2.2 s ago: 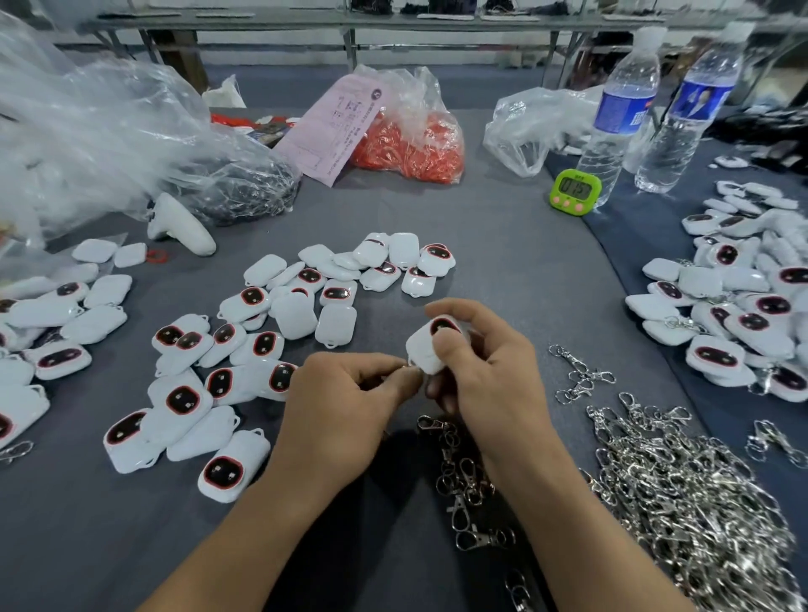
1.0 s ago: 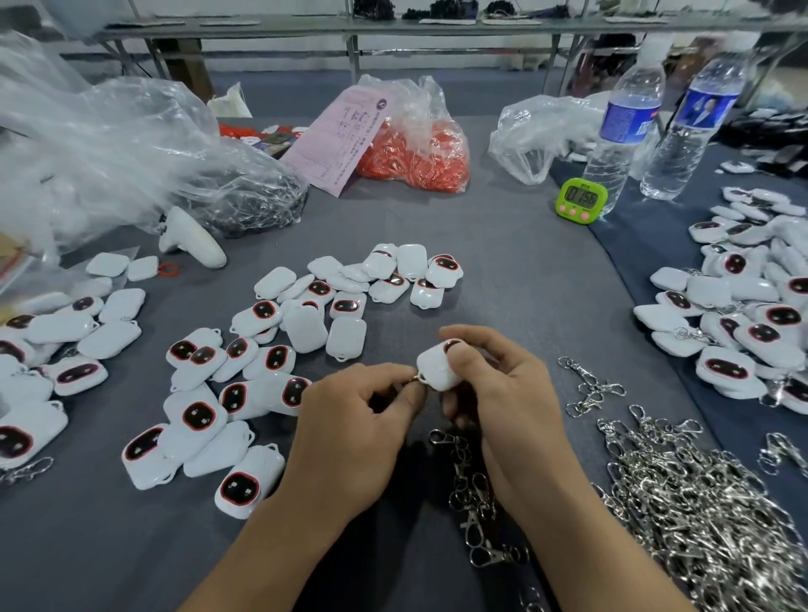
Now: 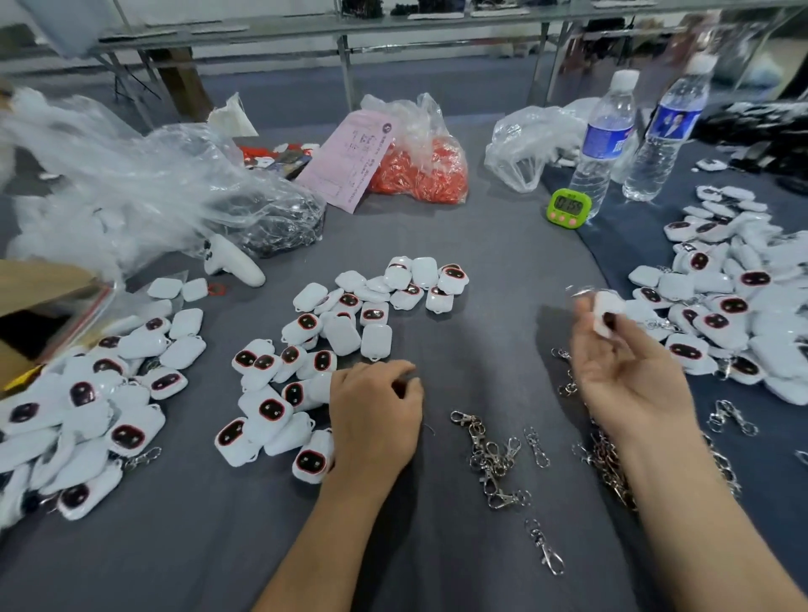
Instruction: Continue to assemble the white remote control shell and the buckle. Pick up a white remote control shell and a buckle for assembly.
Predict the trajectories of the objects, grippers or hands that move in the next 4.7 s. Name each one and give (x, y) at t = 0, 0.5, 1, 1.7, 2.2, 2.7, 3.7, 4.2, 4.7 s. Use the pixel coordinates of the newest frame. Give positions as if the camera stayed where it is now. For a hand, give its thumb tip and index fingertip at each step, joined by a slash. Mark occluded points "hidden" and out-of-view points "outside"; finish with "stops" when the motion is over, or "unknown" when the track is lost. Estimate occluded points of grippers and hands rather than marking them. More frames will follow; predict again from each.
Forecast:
white remote shell with red-rimmed black panel: (607, 312) (657, 353) stops
white remote shell with red-rimmed black panel: (376, 342) (379, 341) (420, 378) (438, 440) (475, 414) (471, 423) (475, 425) (470, 411) (450, 389)
silver metal swivel buckle: hidden hidden hidden hidden hidden hidden (443, 445) (440, 431) (429, 406)
left hand: (414, 375)/(413, 361) (415, 375)/(398, 329) (422, 381)/(421, 353) (417, 400)/(433, 386) (463, 435)/(458, 412) (453, 436)/(451, 434) (439, 436)/(450, 423) (430, 417)/(437, 411) (421, 395)/(433, 382)
right hand: (607, 316)/(589, 303) (497, 402)/(489, 368) (495, 436)/(491, 436) (427, 413)/(407, 441) (456, 423)/(446, 413) (462, 420)/(445, 422) (452, 452)/(451, 437) (446, 414)/(448, 411) (429, 407)/(432, 409)

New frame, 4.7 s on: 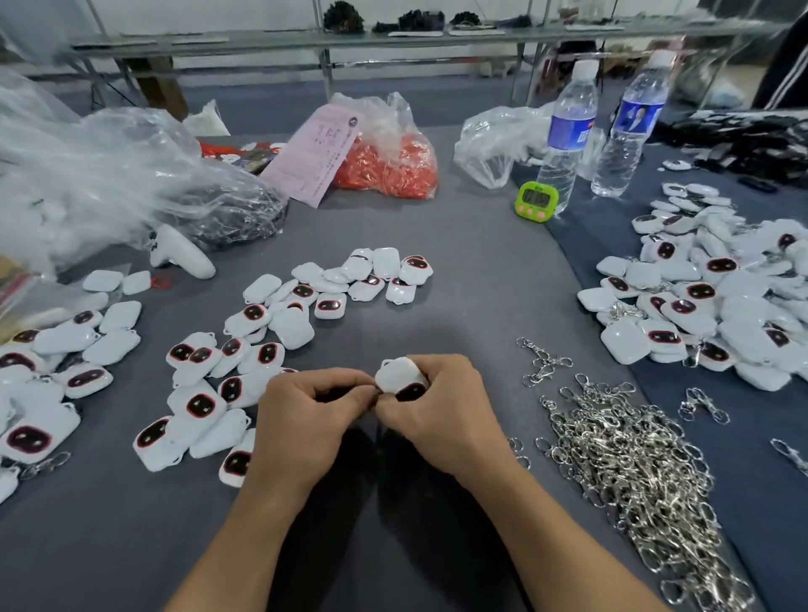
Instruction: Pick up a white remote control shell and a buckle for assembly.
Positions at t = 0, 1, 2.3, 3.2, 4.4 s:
white remote shell with red-rimmed black panel: (401, 379) (414, 378) (414, 386) (425, 379) (426, 367)
silver metal swivel buckle: (377, 397) (389, 416) (394, 414) (405, 409) (399, 384)
left hand: (372, 387)/(382, 371) (377, 417)/(390, 412) (392, 411)/(401, 403) (409, 398)/(410, 389) (402, 387)/(408, 381)
right hand: (377, 398)/(380, 400) (392, 406)/(405, 412) (416, 375)/(407, 373) (432, 371)/(422, 363) (432, 357)/(424, 348)

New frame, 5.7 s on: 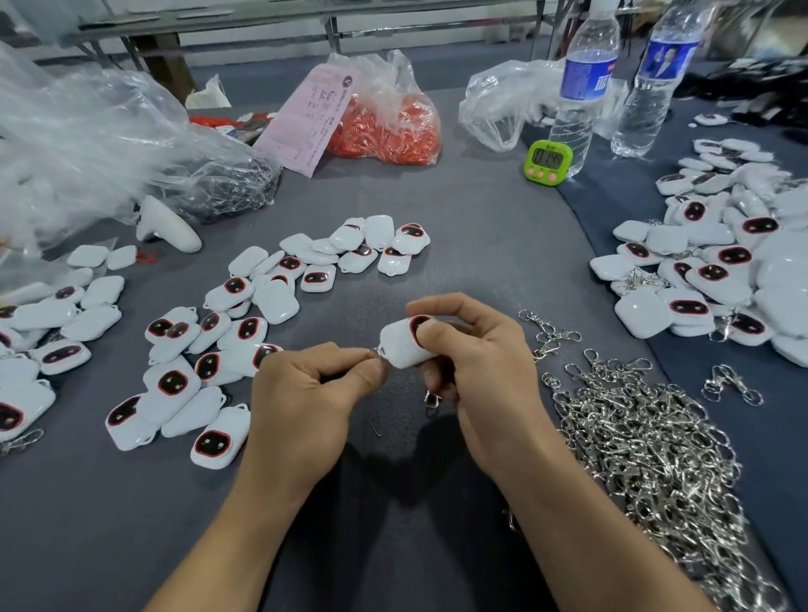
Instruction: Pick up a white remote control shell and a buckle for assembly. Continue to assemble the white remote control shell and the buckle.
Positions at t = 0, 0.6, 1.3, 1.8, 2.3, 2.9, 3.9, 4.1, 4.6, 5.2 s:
white remote shell with red-rimmed black panel: (409, 341) (542, 262) (589, 294) stops
white remote shell with red-rimmed black panel: (255, 360) (255, 360) (290, 354) (336, 362) (333, 354) (434, 322) (418, 361) (406, 371) (429, 355) (420, 373)
silver metal swivel buckle: (377, 353) (513, 281) (631, 287) stops
silver metal swivel buckle: hidden hidden hidden hidden hidden (436, 389) (389, 386) (372, 383) (389, 365) (375, 369)
left hand: (381, 363)/(394, 353) (365, 370)/(359, 331) (293, 368)/(303, 335) (357, 364)/(351, 330) (344, 328)/(356, 319) (433, 406)/(428, 385) (376, 373)/(386, 368) (371, 368)/(373, 359) (378, 374)/(388, 362) (356, 358)/(358, 350)
right hand: (417, 332)/(408, 321) (551, 272)/(537, 259) (478, 361)/(462, 346) (424, 361)/(422, 360) (400, 350)/(401, 321) (432, 327)/(441, 313) (403, 367)/(390, 357) (377, 377)/(370, 370) (398, 365)/(393, 365) (409, 378)/(389, 383)

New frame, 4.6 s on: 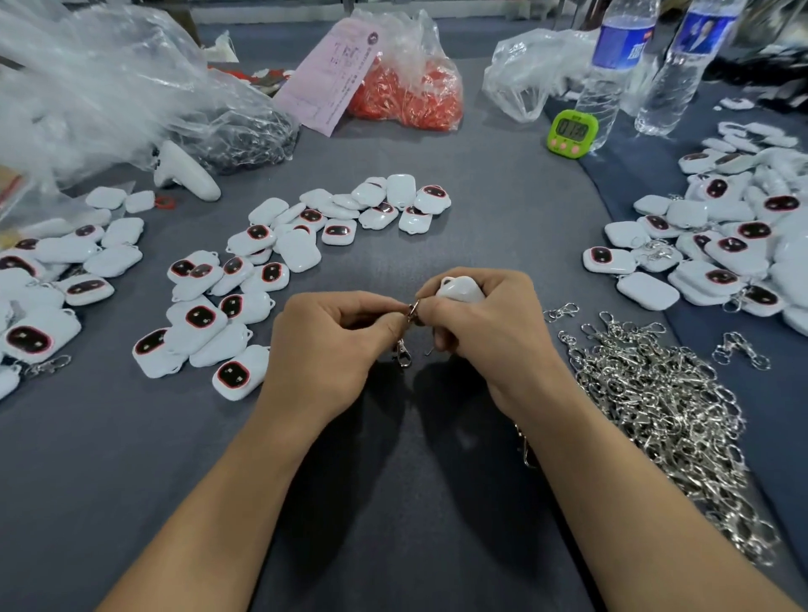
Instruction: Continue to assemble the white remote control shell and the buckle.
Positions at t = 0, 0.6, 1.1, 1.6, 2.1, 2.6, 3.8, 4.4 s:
white remote shell with red-rimmed black panel: (461, 293) (451, 310) (449, 307) (451, 307) (453, 302) (462, 290) (471, 289) (482, 282)
left hand: (402, 319)/(414, 305) (382, 302)/(386, 291) (397, 306)/(414, 289) (399, 317)/(407, 310) (401, 331)/(409, 313) (401, 318)/(410, 289) (399, 298)/(406, 286) (403, 305)/(413, 294)
right hand: (421, 312)/(418, 310) (432, 326)/(413, 326) (403, 312)/(401, 313) (410, 315)/(399, 312) (412, 313)/(404, 304) (411, 313)/(411, 309) (422, 308)/(419, 296) (434, 312)/(432, 300)

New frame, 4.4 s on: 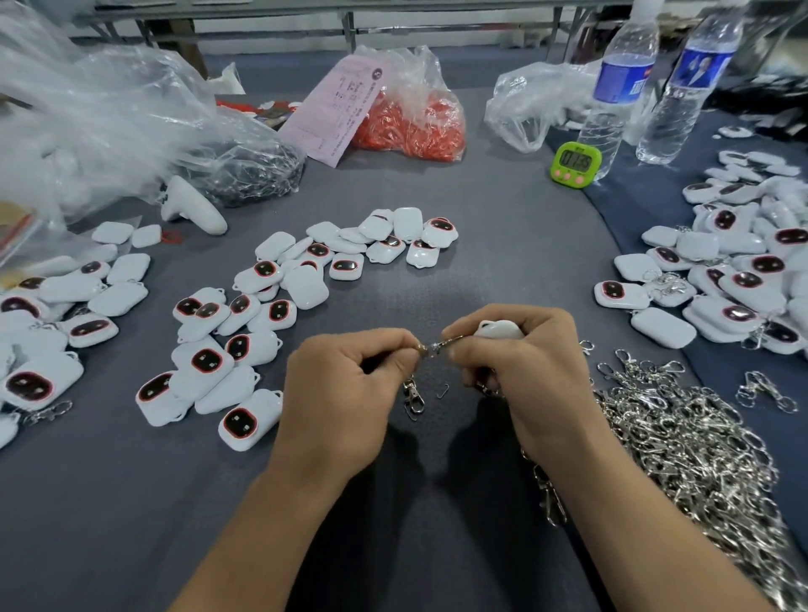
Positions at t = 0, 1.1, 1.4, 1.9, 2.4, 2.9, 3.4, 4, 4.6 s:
white remote shell with red-rimmed black panel: (500, 332) (478, 349) (492, 349) (476, 349) (496, 342) (468, 358) (492, 334) (496, 336) (500, 330)
silver metal swivel buckle: (441, 346) (424, 365) (448, 353) (424, 364) (450, 347) (445, 350) (439, 352) (442, 356) (444, 360)
left hand: (416, 349)/(426, 338) (423, 367)/(420, 374) (431, 357)/(437, 344) (420, 366)/(429, 370) (442, 364)/(444, 344) (422, 373)/(415, 387) (430, 361)/(440, 347) (457, 370)/(443, 372) (439, 376)/(442, 371)
right hand: (448, 356)/(446, 344) (433, 365)/(439, 374) (440, 341)/(449, 354) (431, 362)/(438, 377) (448, 336)/(455, 348) (425, 368)/(434, 380) (438, 338)/(447, 348) (440, 345)/(450, 355) (439, 346)/(453, 349)

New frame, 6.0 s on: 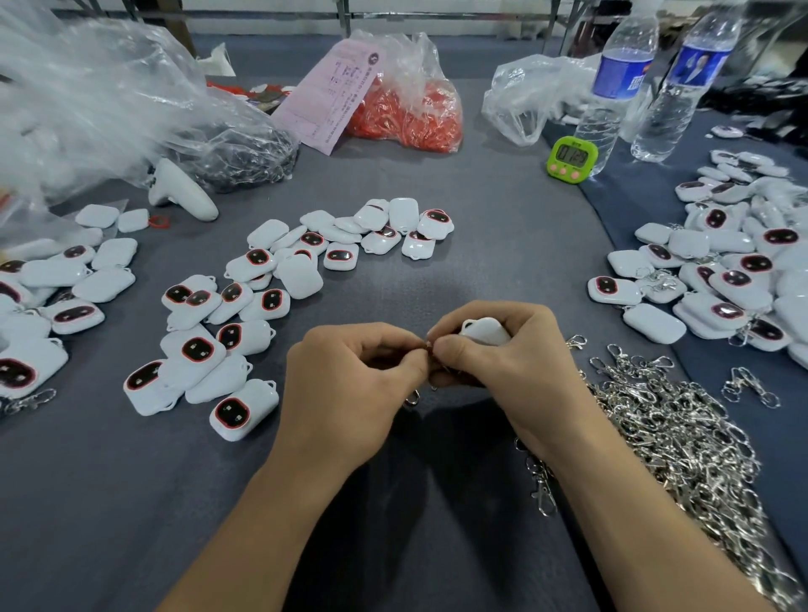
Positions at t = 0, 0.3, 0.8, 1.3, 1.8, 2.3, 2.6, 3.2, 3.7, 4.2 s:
white remote shell with red-rimmed black panel: (486, 333) (499, 329) (485, 335) (482, 339) (469, 335) (477, 334) (433, 344) (441, 341) (460, 368) (471, 347)
silver metal swivel buckle: (429, 346) (462, 373) (428, 355) (436, 365) hidden hidden hidden hidden hidden hidden
silver metal swivel buckle: (412, 396) (412, 396) (412, 396) (412, 396) (412, 396) (377, 338) (395, 346) (394, 354) (416, 367) (418, 349)
left hand: (426, 351)/(435, 345) (410, 333)/(416, 317) (416, 341)/(419, 322) (425, 363)/(438, 357) (333, 320)/(332, 338) (373, 351)/(377, 354) (402, 370)/(408, 361) (411, 384)/(410, 367) (405, 355)/(411, 353) (416, 347)/(416, 339)
right hand: (434, 347)/(434, 346) (442, 333)/(444, 336) (426, 346)/(428, 346) (434, 357)/(429, 352) (460, 353)/(450, 316) (485, 350)/(444, 331) (417, 345)/(419, 308) (436, 340)/(431, 325) (422, 350)/(419, 353) (421, 342)/(420, 347)

